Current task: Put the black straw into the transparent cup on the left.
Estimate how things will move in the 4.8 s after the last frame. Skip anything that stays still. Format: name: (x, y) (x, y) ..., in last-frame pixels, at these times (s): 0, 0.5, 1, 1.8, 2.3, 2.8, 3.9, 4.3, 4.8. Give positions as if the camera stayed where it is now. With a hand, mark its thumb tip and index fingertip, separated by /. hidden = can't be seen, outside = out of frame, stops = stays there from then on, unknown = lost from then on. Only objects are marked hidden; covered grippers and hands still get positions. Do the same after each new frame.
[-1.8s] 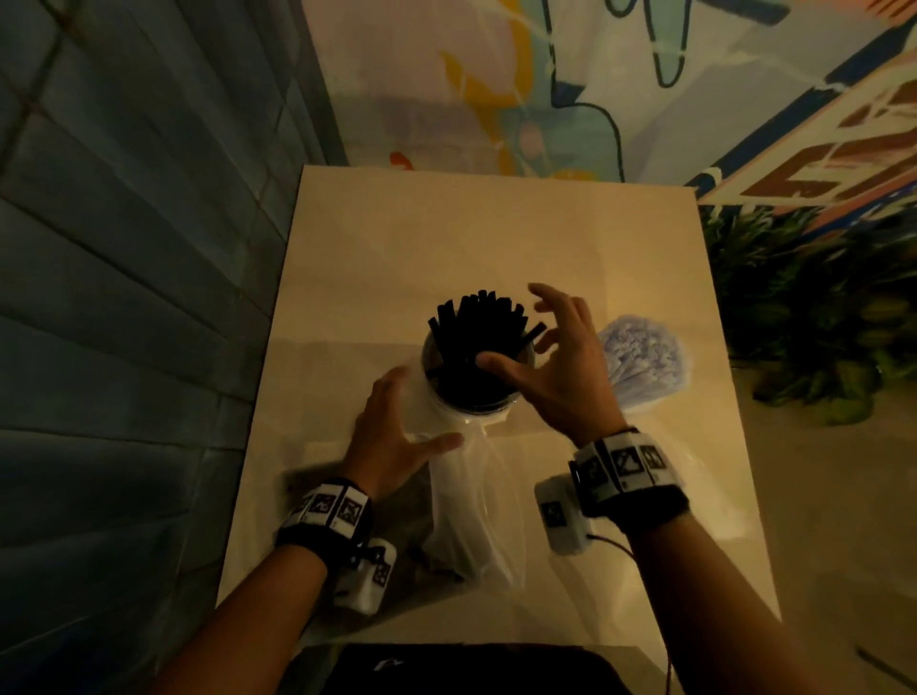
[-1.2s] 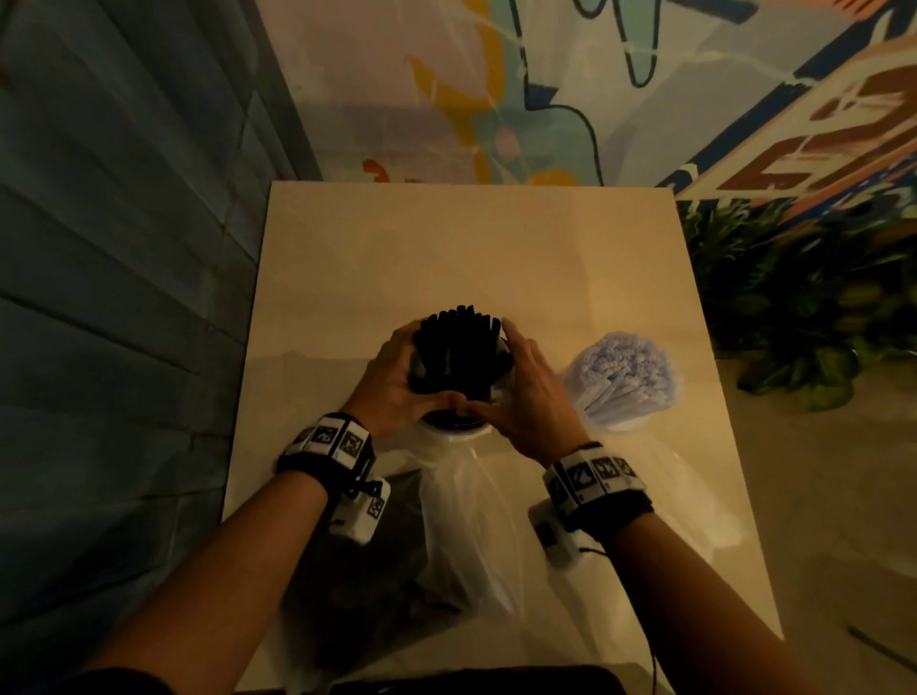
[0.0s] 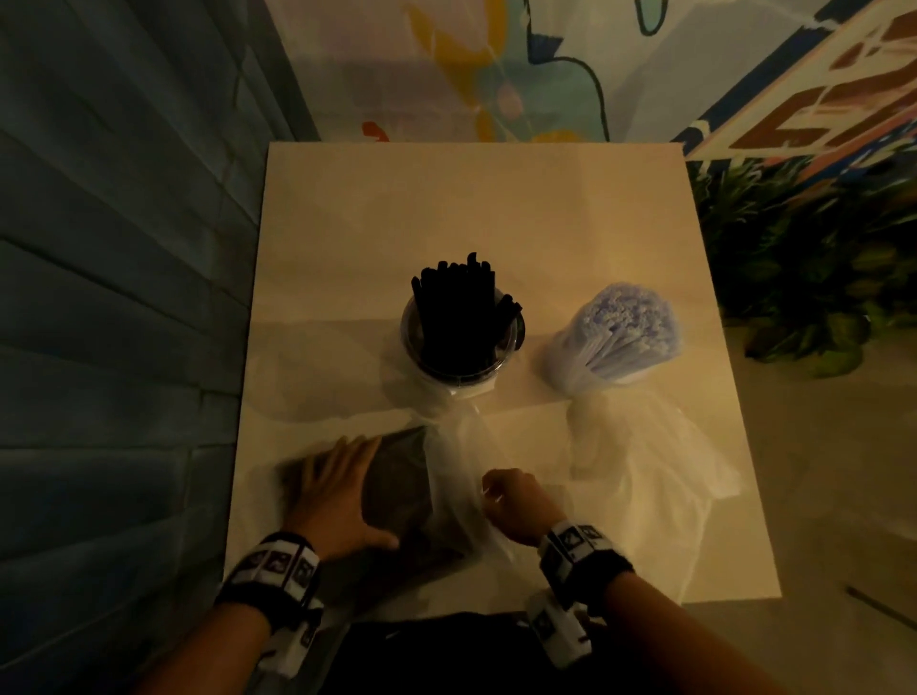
clear plastic bag of black straws: (408, 504) (404, 530) (410, 527) (418, 523) (416, 525) (421, 528) (418, 534) (425, 527) (442, 568)
bunch of black straws: hidden hidden hidden (513, 451) (505, 437) (512, 431) (542, 429) (636, 400) (613, 410)
left hand: (399, 538)/(372, 434) (413, 512)/(393, 470) (419, 529)/(397, 469) (405, 519)/(388, 470) (416, 528)/(398, 460) (421, 514)/(407, 460) (410, 520)/(402, 459) (417, 533)/(398, 449) (381, 430)/(417, 412)
right hand: (486, 496)/(478, 493) (455, 494)/(459, 456) (470, 490)/(467, 462) (496, 442)/(505, 436) (483, 430)/(484, 434) (491, 424)/(492, 434) (537, 405)/(541, 409) (625, 386)/(627, 369) (622, 391)/(624, 376)

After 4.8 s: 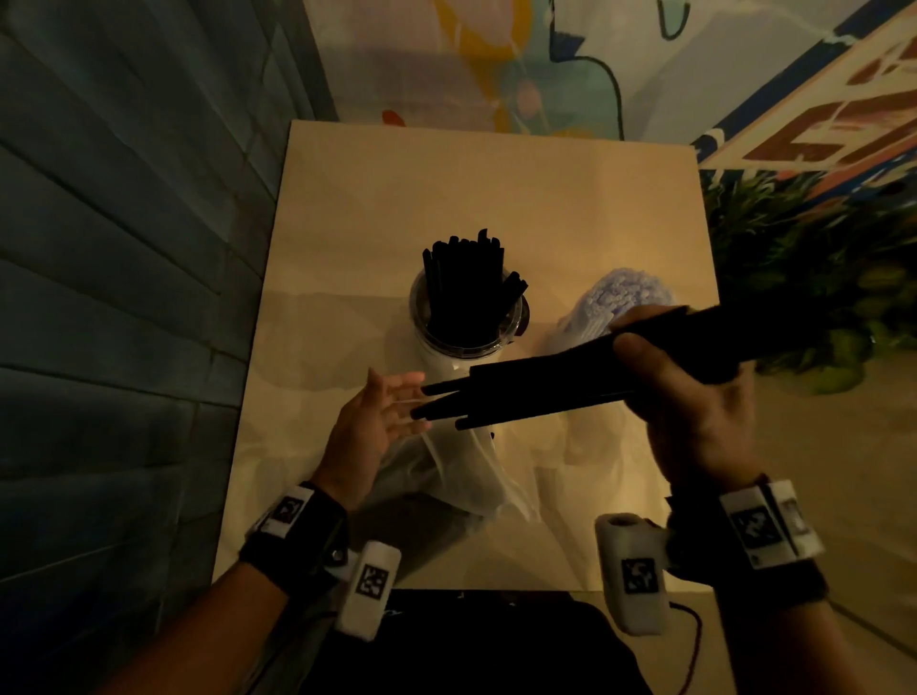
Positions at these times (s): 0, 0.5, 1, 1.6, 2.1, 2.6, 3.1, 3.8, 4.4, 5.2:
bunch of black straws: (609, 367) (498, 349) (291, 261) (352, 308) (511, 382) (521, 355) (542, 225) hidden hidden hidden
bunch of black straws: hidden hidden hidden hidden hidden hidden hidden hidden (497, 431) (535, 413)
left hand: (386, 382)/(420, 377) (471, 405)/(467, 389) (424, 328)/(406, 330) (474, 358)/(455, 344) (489, 432)/(504, 388) (405, 338)/(474, 351) (409, 422)/(390, 418) (409, 461)/(381, 421) (414, 459)/(411, 460) (397, 447)/(402, 444)
right hand: (618, 348)/(621, 335) (440, 364)/(452, 357) (496, 319)/(479, 319) (463, 347)/(416, 351) (460, 393)/(445, 357) (458, 341)/(470, 354) (487, 228)/(494, 240) (516, 408)/(512, 419) (465, 435)/(459, 439) (503, 404)/(504, 415)

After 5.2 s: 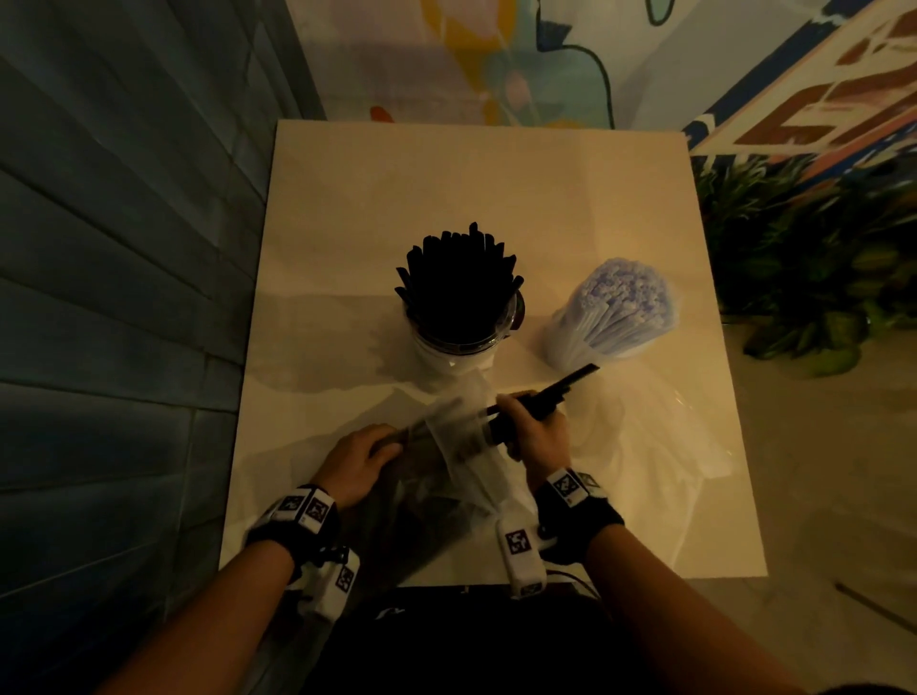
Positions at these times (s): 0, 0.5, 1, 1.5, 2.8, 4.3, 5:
bunch of black straws: (533, 407) (600, 374) (638, 354) (537, 354) (543, 362) hidden hidden
left hand: (397, 446)/(401, 443) (393, 440)/(387, 431) (415, 393)/(408, 361) (481, 415)/(473, 377) (420, 352)/(479, 358) (460, 323)/(425, 279) (455, 294)/(419, 234)
right hand: (501, 399)/(502, 409) (589, 345)/(588, 354) (602, 318)/(605, 333) (460, 356)/(469, 337) (459, 336)/(474, 350) (450, 310)/(498, 249) (463, 290)/(503, 230)

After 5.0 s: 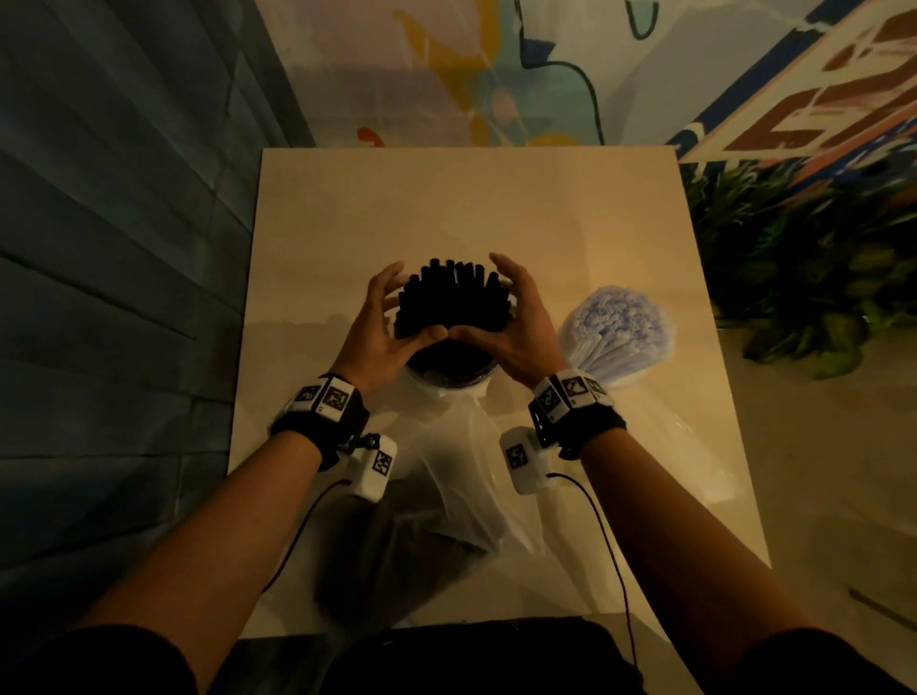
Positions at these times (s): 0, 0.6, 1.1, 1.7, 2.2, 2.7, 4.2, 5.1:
bunch of black straws: hidden hidden hidden (504, 450) (513, 457) (545, 445) hidden hidden
left hand: (444, 331)/(406, 268) (417, 509)/(386, 479) (413, 503)/(402, 493) (405, 508)/(386, 472) (404, 504)/(394, 477) (396, 504)/(377, 481) (409, 509)/(383, 476) (423, 508)/(428, 492)
right hand: (451, 327)/(490, 262) (491, 498)/(486, 512) (448, 483)/(452, 482) (483, 473)/(487, 454) (490, 432)/(486, 449) (579, 372)/(579, 396) (511, 300)/(513, 296) (447, 489)/(452, 481)

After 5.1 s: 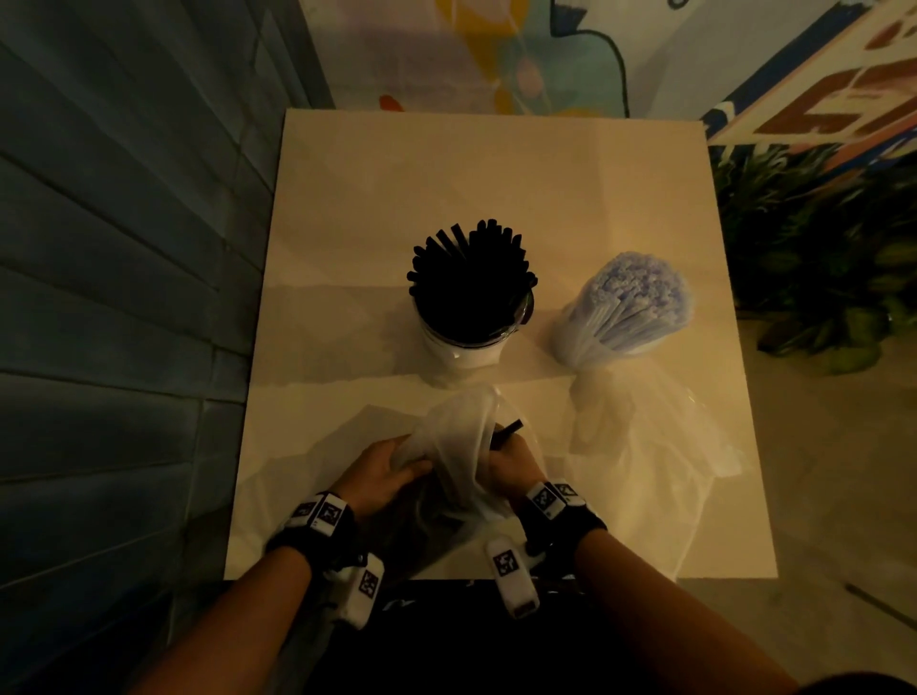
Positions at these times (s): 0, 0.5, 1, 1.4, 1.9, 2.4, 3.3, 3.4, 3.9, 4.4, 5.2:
clear plastic bag of black straws: (441, 480) (440, 478) (438, 476) (439, 492) (449, 497) (433, 475) (444, 479) stops
bunch of black straws: (503, 434) (499, 430) (493, 423) (489, 428) (520, 376) (595, 318) (603, 198) (565, 203) (526, 220) hidden hidden

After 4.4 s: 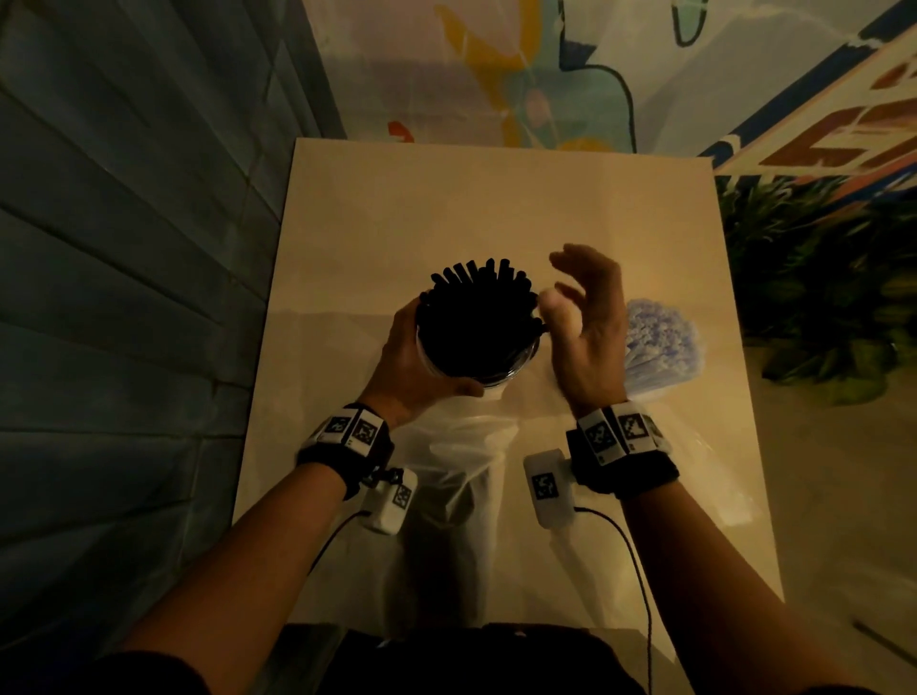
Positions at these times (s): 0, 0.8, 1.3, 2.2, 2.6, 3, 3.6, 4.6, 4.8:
clear plastic bag of black straws: (449, 519) (449, 519) (449, 519) (431, 532) (445, 534) (450, 523) (446, 517) (483, 569) (483, 569)
bunch of black straws: hidden hidden hidden (441, 519) (498, 463) (511, 449) (522, 435) (621, 406) (574, 402)
left hand: (475, 389)/(430, 306) (498, 329)/(468, 265) (388, 380)/(347, 344) (404, 497)/(390, 469) (434, 520)/(429, 503) (444, 534)/(447, 510) (439, 527)/(437, 504) (564, 445)/(541, 397) (510, 451)/(480, 459)
right hand: (539, 286)/(561, 257) (468, 329)/(532, 241) (543, 391)/(542, 379) (473, 484)/(480, 491) (484, 463)/(487, 480) (486, 437)/(485, 440) (484, 437)/(489, 461) (545, 374)/(552, 385) (594, 349)/(628, 310)

